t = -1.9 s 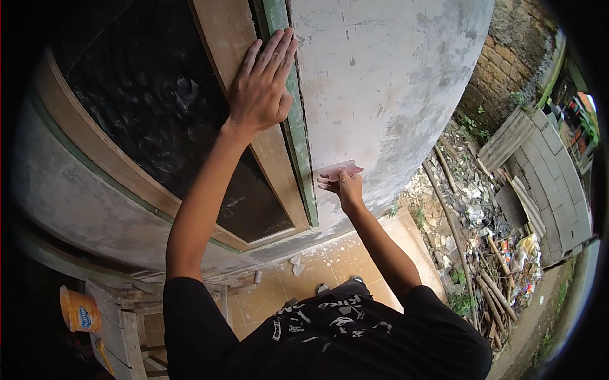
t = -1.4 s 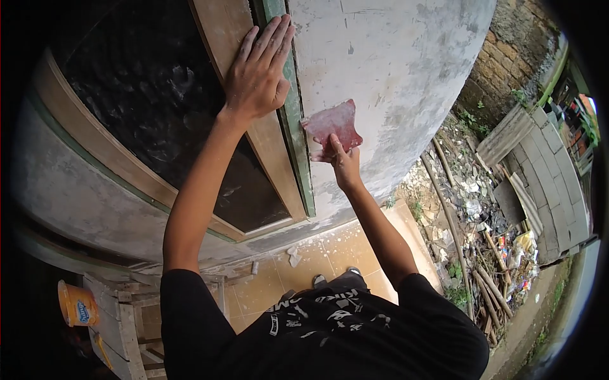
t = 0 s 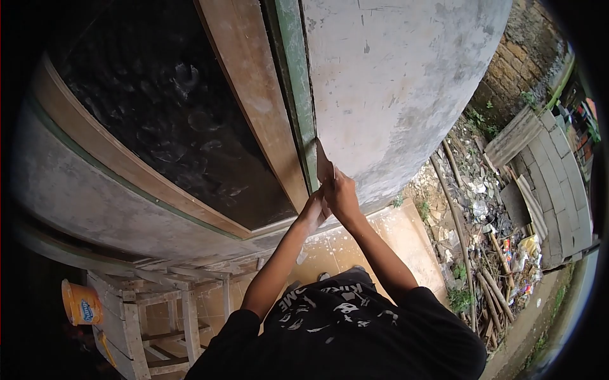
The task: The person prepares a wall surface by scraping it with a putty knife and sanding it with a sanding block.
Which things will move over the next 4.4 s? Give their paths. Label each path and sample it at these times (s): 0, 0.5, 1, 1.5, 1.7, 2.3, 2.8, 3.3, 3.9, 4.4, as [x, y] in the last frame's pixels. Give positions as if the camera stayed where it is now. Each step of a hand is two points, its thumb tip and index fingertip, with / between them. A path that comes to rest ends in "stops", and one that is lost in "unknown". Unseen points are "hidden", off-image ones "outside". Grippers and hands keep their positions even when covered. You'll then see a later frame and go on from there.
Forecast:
red plastic putty scraper: [324, 164] [328, 145] [324, 145] [321, 146] [320, 146] [325, 169] [326, 159] [324, 159] [319, 159] [321, 154]
left hand: [323, 183]/[337, 183] [328, 170]/[336, 174] [326, 168]/[337, 169] [322, 165]/[334, 164] [324, 166]/[335, 164] [329, 191]/[336, 191] [327, 179]/[335, 179] [324, 180]/[332, 180] [320, 181]/[326, 182] [318, 176]/[328, 177]
right hand: [327, 179]/[326, 170] [331, 161]/[330, 151] [327, 161]/[325, 140] [324, 162]/[324, 147] [325, 161]/[324, 146] [329, 181]/[329, 169] [328, 171]/[329, 152] [325, 171]/[326, 154] [322, 173]/[324, 155] [324, 168]/[324, 158]

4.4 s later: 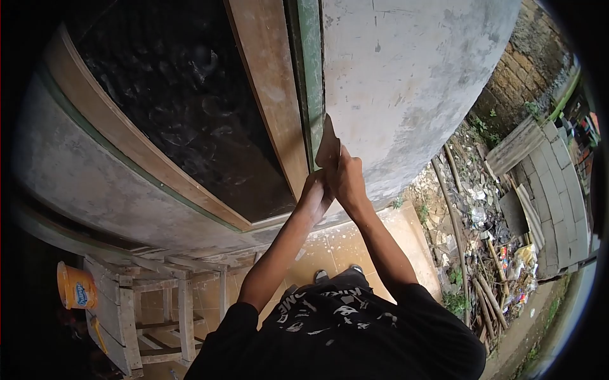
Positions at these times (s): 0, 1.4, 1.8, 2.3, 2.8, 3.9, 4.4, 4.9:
red plastic putty scraper: [328, 146] [330, 148] [333, 149] [333, 146] [334, 146] [349, 198] [355, 193] [428, 177]
left hand: [323, 168]/[333, 169] [331, 168]/[338, 168] [334, 167]/[343, 166] [333, 166]/[341, 165] [336, 163]/[345, 162] [298, 180]/[316, 184] [311, 190]/[327, 198] [361, 167]/[368, 173]
right hand: [330, 160]/[331, 151] [333, 158]/[333, 143] [339, 161]/[335, 144] [339, 157]/[337, 146] [340, 158]/[338, 138] [356, 199]/[358, 214] [366, 194]/[360, 205] [431, 182]/[427, 188]

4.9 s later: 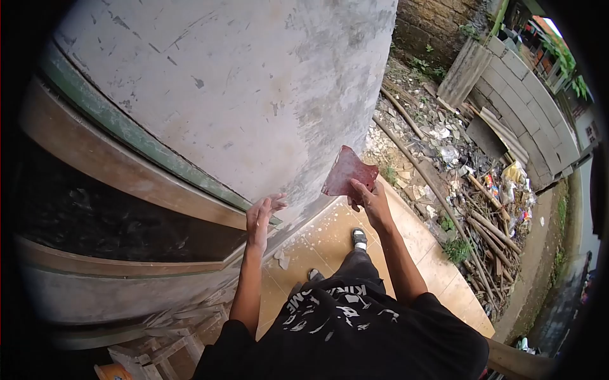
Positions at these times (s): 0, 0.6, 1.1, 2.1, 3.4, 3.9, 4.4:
red plastic putty scraper: [349, 175] [408, 93] [396, 82] [379, 120] [393, 133] [397, 102] [391, 93]
left hand: [266, 199]/[281, 197] [326, 129]/[327, 117] [318, 104]/[322, 82] [319, 108]/[323, 84] [314, 176]/[318, 172] [336, 115]/[341, 93] [327, 114]/[332, 81]
right hand: [354, 179]/[353, 187] [408, 96]/[410, 90] [398, 79]/[404, 70] [384, 118]/[384, 111] [398, 136]/[395, 133] [397, 103]/[396, 104] [390, 93]/[389, 97]

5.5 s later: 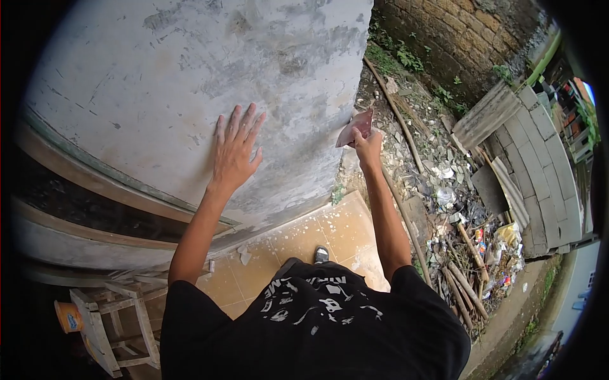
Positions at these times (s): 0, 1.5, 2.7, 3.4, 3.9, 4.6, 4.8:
red plastic putty scraper: [356, 128] [218, 223] [213, 223] [205, 221] [202, 222] [221, 232] [211, 228]
left hand: [258, 149]/[263, 113] [158, 238]/[155, 224] [157, 223]/[158, 212] [167, 221]/[169, 208] stops
right hand: [352, 128]/[350, 131] [215, 228]/[219, 221] [213, 229]/[214, 224] [207, 228]/[205, 219] [203, 227]/[204, 225] [220, 238]/[225, 240] [210, 230]/[214, 231]

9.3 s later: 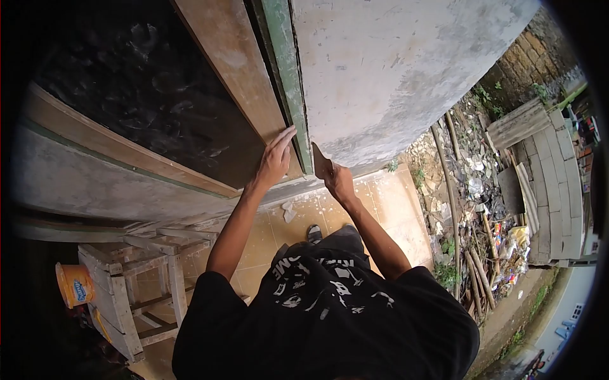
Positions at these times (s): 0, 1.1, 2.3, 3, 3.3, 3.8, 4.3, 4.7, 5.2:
red plastic putty scraper: [322, 162] [471, 120] [451, 121] [368, 159] [339, 153] [328, 144] [331, 162] [332, 120] [327, 171]
left hand: [287, 147]/[295, 130] [403, 113]/[406, 80] [407, 110]/[404, 74] unknown
right hand: [324, 169]/[325, 166] [472, 124]/[472, 121] [454, 131]/[454, 121] [374, 160]/[368, 161] [345, 153]/[339, 154] [327, 141]/[324, 140] [331, 161]/[328, 162] [339, 119]/[334, 117] [325, 171]/[324, 172]

